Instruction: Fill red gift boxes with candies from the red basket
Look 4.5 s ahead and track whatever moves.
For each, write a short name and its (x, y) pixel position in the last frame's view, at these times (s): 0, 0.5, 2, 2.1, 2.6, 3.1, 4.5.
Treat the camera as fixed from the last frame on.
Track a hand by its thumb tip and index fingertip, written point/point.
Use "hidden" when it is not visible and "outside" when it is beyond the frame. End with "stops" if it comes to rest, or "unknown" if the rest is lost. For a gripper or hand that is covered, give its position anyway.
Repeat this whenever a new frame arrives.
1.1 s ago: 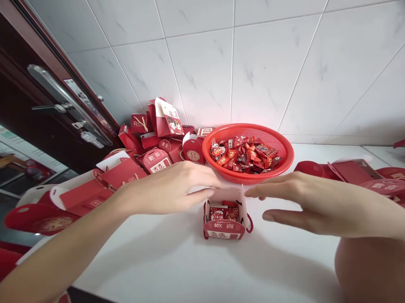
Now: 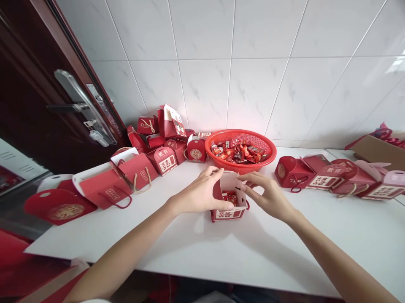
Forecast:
red gift box with double-happiness label and red cord: (228, 202) (227, 205) (226, 196) (228, 195) (254, 187) (263, 183) (283, 177)
left hand: (235, 207)/(229, 171) (234, 204)/(225, 170) (227, 187)/(225, 183) (228, 186)/(227, 183) (250, 177)/(251, 175) (259, 193)/(254, 172) (277, 186)/(273, 168)
right hand: (240, 185)/(235, 181) (238, 202)/(230, 195) (240, 192)/(239, 188) (245, 191)/(243, 186) (264, 176)/(263, 172) (301, 154)/(308, 151) (315, 161)/(312, 164)

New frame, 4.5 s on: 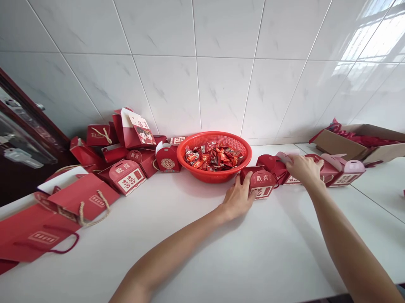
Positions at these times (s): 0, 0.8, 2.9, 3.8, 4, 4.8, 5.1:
red gift box with double-happiness label and red cord: (259, 183) (275, 181) (274, 177) stops
red gift box with twine handles and white interior: (82, 199) (82, 199) (89, 214) (220, 198) (223, 200) (214, 209) (209, 216)
dark red gift box with gold emblem and red cord: (272, 167) (296, 177) (326, 153) stops
red gift box with double-happiness label: (296, 171) (317, 178) (305, 179) (305, 179) hidden hidden hidden
red gift box with rounded top and twine handle: (325, 170) (341, 171) hidden hidden hidden hidden hidden
red gift box with pale pink top: (346, 171) (364, 171) hidden hidden hidden hidden hidden
left hand: (255, 190)/(250, 171) (271, 187)/(267, 169) (71, 191)/(56, 203) (207, 213)/(213, 215) (216, 225)/(216, 225) (208, 231)/(202, 189) (201, 246)/(196, 193)
right hand: (287, 160)/(285, 163) (310, 169)/(308, 170) (236, 202)/(234, 206) (222, 192)/(230, 172) (223, 195)/(220, 180) (232, 197)/(229, 193) (229, 207)/(226, 199)

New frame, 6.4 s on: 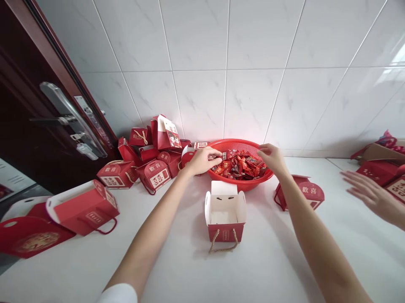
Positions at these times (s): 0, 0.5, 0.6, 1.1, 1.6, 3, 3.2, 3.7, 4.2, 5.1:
bunch of red wrapped candies: hidden hidden hidden hidden hidden (234, 147) (227, 144) (227, 149) stops
left hand: (220, 160)/(222, 157) (232, 182)/(231, 160) (233, 181)/(231, 160) (228, 164)/(231, 164) (224, 160)/(231, 153) (235, 151)/(233, 153) (231, 146)/(230, 149) (227, 148)/(224, 153) (233, 153)/(229, 147) (230, 150)/(224, 144)
right hand: (255, 149)/(256, 147) (241, 177)/(241, 158) (241, 174)/(241, 158) (237, 162)/(238, 157) (238, 151)/(241, 152) (232, 153)/(238, 153) (237, 153)/(239, 151) (243, 162)/(240, 155) (236, 161)/(234, 150) (253, 171)/(247, 164)

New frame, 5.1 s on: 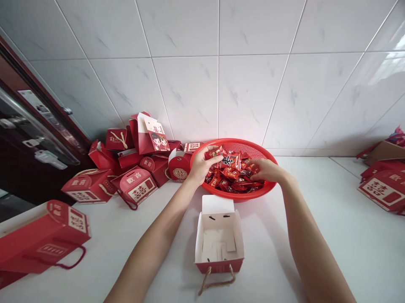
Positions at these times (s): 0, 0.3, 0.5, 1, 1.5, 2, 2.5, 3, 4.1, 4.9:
right hand: (253, 177)/(246, 168) (251, 180)/(246, 176) (243, 169)/(246, 165) (250, 159)/(249, 154) (250, 156)/(249, 155) (238, 163)/(237, 161) (232, 170)/(233, 164) (233, 162)/(241, 160) (249, 148)/(248, 150) (248, 149)/(248, 151)

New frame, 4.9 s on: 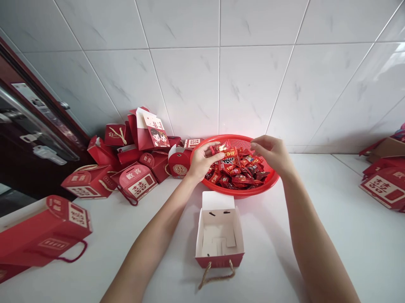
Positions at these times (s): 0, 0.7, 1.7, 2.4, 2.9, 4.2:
right hand: (249, 145)/(248, 147) (253, 176)/(247, 170) (252, 151)/(255, 159) (249, 161)/(247, 161) (245, 169)/(249, 168) (241, 177)/(242, 174)

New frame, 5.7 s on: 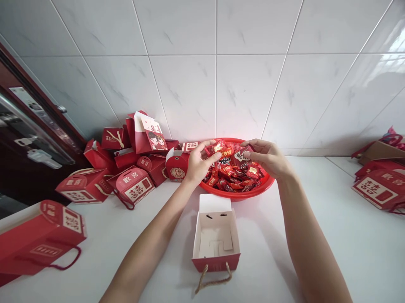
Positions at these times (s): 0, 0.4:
right hand: (243, 154)/(242, 146) (238, 157)/(235, 156)

